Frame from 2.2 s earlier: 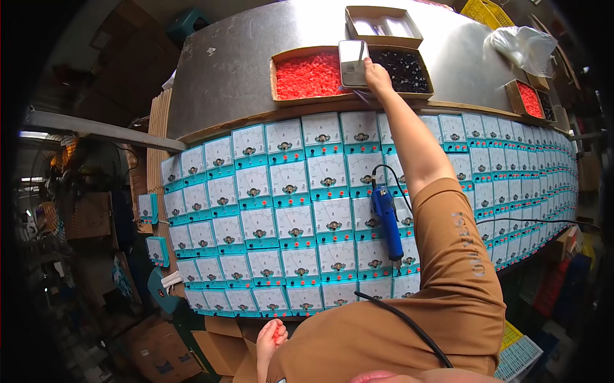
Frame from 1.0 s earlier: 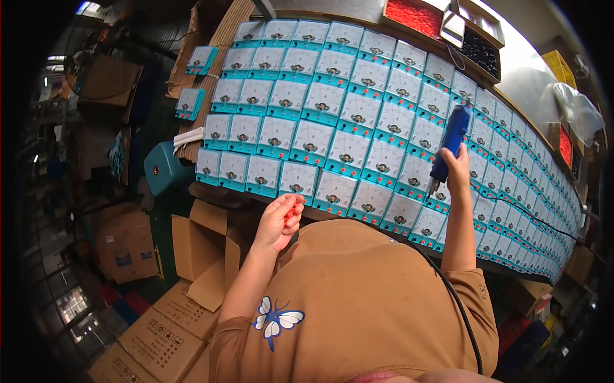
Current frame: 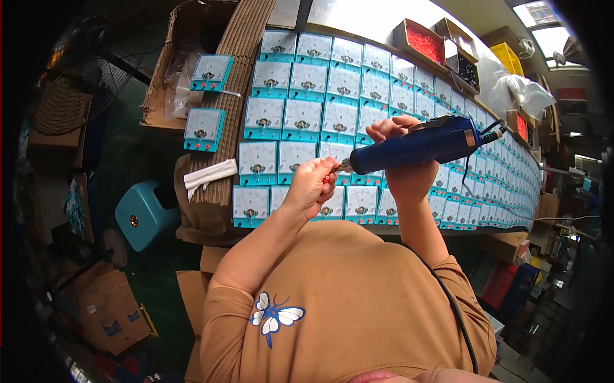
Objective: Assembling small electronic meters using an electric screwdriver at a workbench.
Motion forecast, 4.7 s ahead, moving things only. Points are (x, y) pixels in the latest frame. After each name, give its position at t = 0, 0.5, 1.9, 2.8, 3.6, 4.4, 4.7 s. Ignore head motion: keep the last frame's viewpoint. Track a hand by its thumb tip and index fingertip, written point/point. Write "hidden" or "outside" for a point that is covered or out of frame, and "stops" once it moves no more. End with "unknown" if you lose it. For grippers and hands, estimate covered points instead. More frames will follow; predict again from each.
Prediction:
blue electric screwdriver: (414, 146) (376, 39) (314, 23) (331, 30) (363, 46) (378, 57) (366, 41)
handful of red terminal caps: (326, 179) (288, 122) hidden (286, 100) (294, 91) (302, 92) (299, 95)
left hand: (332, 158)/(333, 167) (287, 105)/(296, 105) (284, 102)/(289, 105) (283, 86)/(293, 86) (292, 75)/(302, 80) (309, 74)/(314, 80) (297, 81)/(305, 83)
right hand: (438, 135)/(395, 115) (385, 21)/(355, 16) (310, 10)/(289, 15) (333, 15)/(304, 19) (371, 18)/(348, 21) (387, 32)/(364, 32) (370, 26)/(344, 25)

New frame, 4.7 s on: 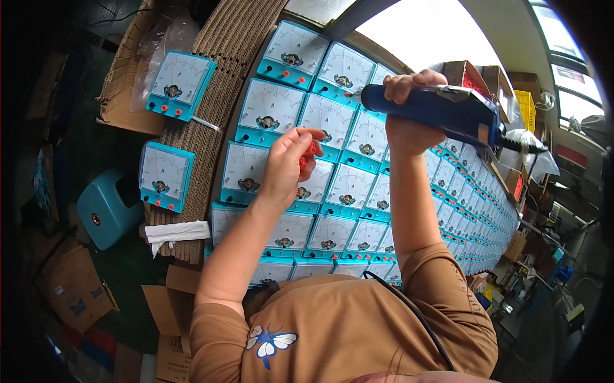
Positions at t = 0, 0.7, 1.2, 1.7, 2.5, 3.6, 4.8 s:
blue electric screwdriver: (432, 109) (438, 100) (446, 148) (424, 110) (457, 179) (469, 153) (457, 137)
handful of red terminal caps: (307, 156) (312, 156) (336, 141) hidden hidden (348, 168) (360, 183)
left hand: (310, 133)/(320, 135) (315, 135)/(323, 142) (336, 124)/(343, 131) (339, 145)/(346, 156) (363, 141)/(365, 151) (356, 145)/(360, 155) (372, 158)/(371, 166)
right hand: (460, 110)/(421, 81) (460, 92)/(441, 75) (479, 142)/(458, 127) (446, 105)/(409, 89) (484, 173)/(463, 160) (490, 147)/(483, 141) (477, 138)/(453, 117)

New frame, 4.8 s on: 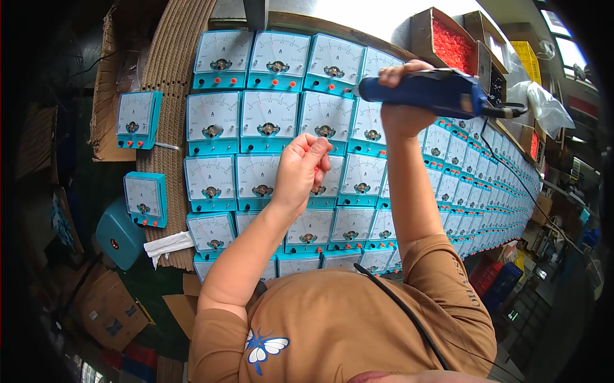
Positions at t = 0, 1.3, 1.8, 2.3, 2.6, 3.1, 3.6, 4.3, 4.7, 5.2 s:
blue electric screwdriver: (422, 93) (452, 109) (460, 162) (463, 145) (458, 118) (461, 116) (452, 192) (434, 183) (429, 176) (435, 179)
handful of red terminal caps: (317, 170) (324, 167) (346, 167) (346, 160) (331, 166) (335, 171) (352, 193) (322, 202) stops
left hand: (324, 140)/(327, 149) (331, 140)/(343, 141) (356, 143)/(359, 149) (358, 135)/(368, 135) (337, 143)/(345, 151) (340, 150)/(346, 158) (356, 171)/(364, 175) (327, 181)/(335, 188) stops
right hand: (449, 88)/(411, 70) (473, 107)/(448, 89) (487, 152)/(471, 143) (486, 136)/(474, 126) (478, 118)/(453, 95) (481, 117)/(461, 97) (479, 186)/(462, 175) (458, 188)/(426, 156) (450, 178)/(420, 154) (461, 186)/(431, 154)

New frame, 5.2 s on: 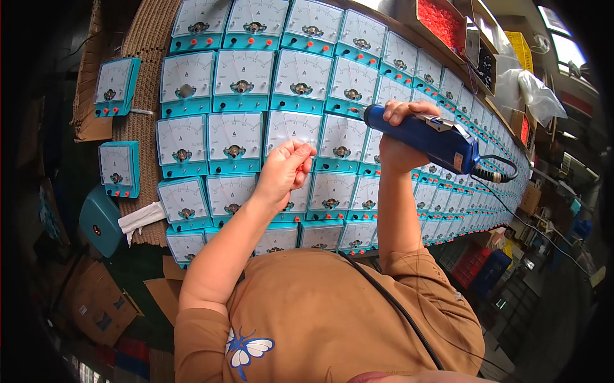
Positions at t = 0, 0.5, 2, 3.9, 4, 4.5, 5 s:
blue electric screwdriver: (422, 135) (425, 137) (408, 142) (360, 117) (351, 120) (372, 110) (393, 105)
handful of red terminal caps: (300, 168) (297, 166) (290, 155) (267, 162) (266, 164) (266, 161) (265, 158)
left hand: (306, 145)/(311, 153) (304, 143)/(310, 150) (290, 126)/(296, 136) (266, 138)/(278, 142) (265, 138)/(278, 142) (268, 142)/(278, 144) (266, 136)/(276, 138)
right hand: (451, 143)/(416, 108) (452, 142)/(418, 109) (445, 126)/(414, 116) (395, 112)/(339, 93) (387, 112)/(330, 95) (407, 105)/(357, 83) (430, 96)/(392, 78)

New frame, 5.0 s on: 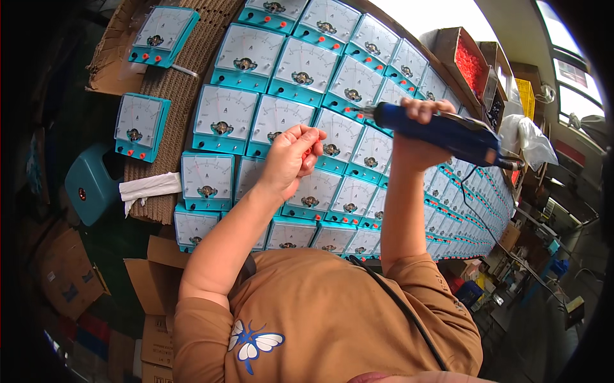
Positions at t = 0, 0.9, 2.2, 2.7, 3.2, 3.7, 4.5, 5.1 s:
blue electric screwdriver: (436, 131) (373, 113) (395, 130) (367, 98) (371, 96) (341, 109) (326, 70) (312, 66)
handful of red terminal caps: (308, 152) hidden hidden hidden hidden hidden (246, 160) hidden
left hand: (315, 131)/(322, 136) (290, 129)/(297, 137) (293, 125)/(300, 134) (275, 128)/(287, 134) (271, 126)/(280, 133) (276, 126)/(285, 134) (241, 134)/(255, 137) (244, 133)/(260, 139)
right hand: (465, 130)/(442, 110) (404, 113)/(351, 86) (429, 112)/(400, 106) (404, 94)/(350, 71) (413, 101)/(355, 65) (379, 99)/(318, 81) (366, 54)/(303, 38) (355, 49)/(283, 35)

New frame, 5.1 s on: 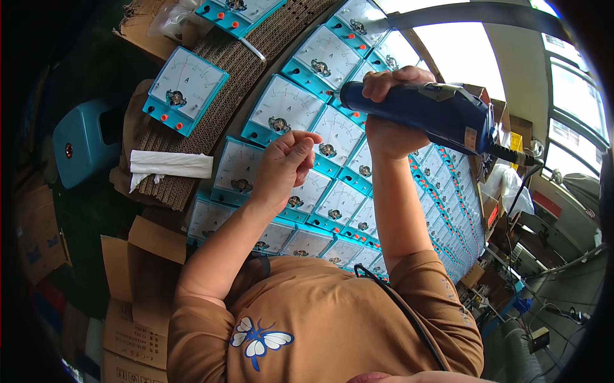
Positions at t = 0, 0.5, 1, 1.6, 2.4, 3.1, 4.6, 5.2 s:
blue electric screwdriver: (417, 111) (396, 109) (408, 105) (443, 126) (449, 140) (401, 88) (340, 168) (330, 175)
left hand: (310, 137)/(320, 147) (311, 138)/(312, 147) (310, 138)/(310, 150) (298, 117)/(303, 129) (305, 100)/(315, 109) (312, 137)/(320, 145) (237, 195)/(250, 197) (247, 199)/(255, 201)
right hand: (454, 114)/(402, 74) (428, 108)/(374, 76) (440, 108)/(392, 76) (473, 125)/(450, 96) (475, 131)/(465, 115) (439, 90)/(386, 57) (377, 160)/(317, 134) (367, 169)/(305, 147)

